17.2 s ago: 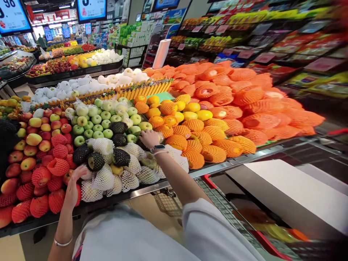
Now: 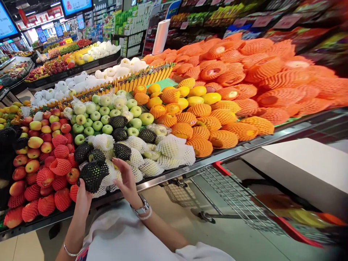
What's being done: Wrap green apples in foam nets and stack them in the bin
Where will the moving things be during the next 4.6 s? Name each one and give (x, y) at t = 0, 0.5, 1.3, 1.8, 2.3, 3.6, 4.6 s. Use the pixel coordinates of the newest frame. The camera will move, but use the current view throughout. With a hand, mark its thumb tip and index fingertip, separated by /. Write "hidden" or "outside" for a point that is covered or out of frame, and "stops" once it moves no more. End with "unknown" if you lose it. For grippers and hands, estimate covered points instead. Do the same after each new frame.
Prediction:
black foam net: (94, 175) (104, 177) (124, 137) (127, 138) stops
green apple: (94, 175) (104, 177) (124, 137) (127, 138) stops
black foam net: hidden hidden hidden (11, 141) (79, 146) (96, 171) (93, 191)
left hand: (82, 175)/(89, 172) (99, 182)/(100, 185) (55, 175)/(55, 170) (25, 148)/(25, 148) (76, 151)/(72, 148) (92, 174)/(92, 170) (94, 190)/(96, 189)
right hand: (112, 182)/(114, 162) (106, 194)/(115, 158) (123, 143)/(123, 131) (132, 148)/(139, 135) (128, 160)/(122, 158) (110, 172)/(106, 174) (99, 199)/(89, 196)

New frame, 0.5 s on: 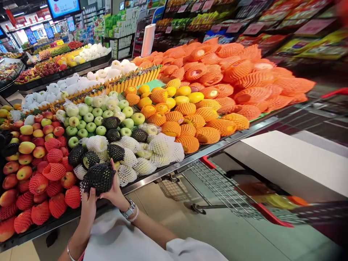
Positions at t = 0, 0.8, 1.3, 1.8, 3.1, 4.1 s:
black foam net: (98, 179) (117, 138) (120, 138) stops
green apple: (98, 179) (117, 138) (120, 138) stops
black foam net: hidden hidden outside (72, 150) (91, 174) (88, 195)
left hand: (94, 185)/(96, 187) (48, 181)/(49, 176) (16, 154)/(15, 154) (69, 154)/(65, 152) (87, 177)/(86, 172) (89, 193)/(91, 192)
right hand: (101, 197)/(109, 159) (117, 143)/(116, 131) (125, 149)/(131, 135) (121, 161)/(116, 159) (104, 174)/(100, 176) (94, 202)/(84, 200)

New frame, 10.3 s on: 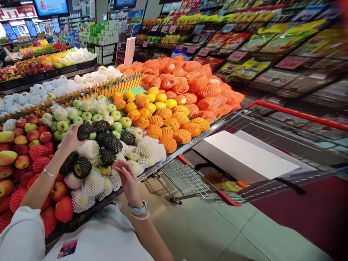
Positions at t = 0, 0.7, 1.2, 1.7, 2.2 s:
left hand: (85, 141)/(84, 126) (82, 138)/(82, 126) (47, 134)/(43, 121) outside outside
right hand: (122, 168)/(118, 162) (121, 168)/(118, 167) (115, 170)/(112, 168) (117, 178)/(115, 176) (125, 186)/(122, 184)

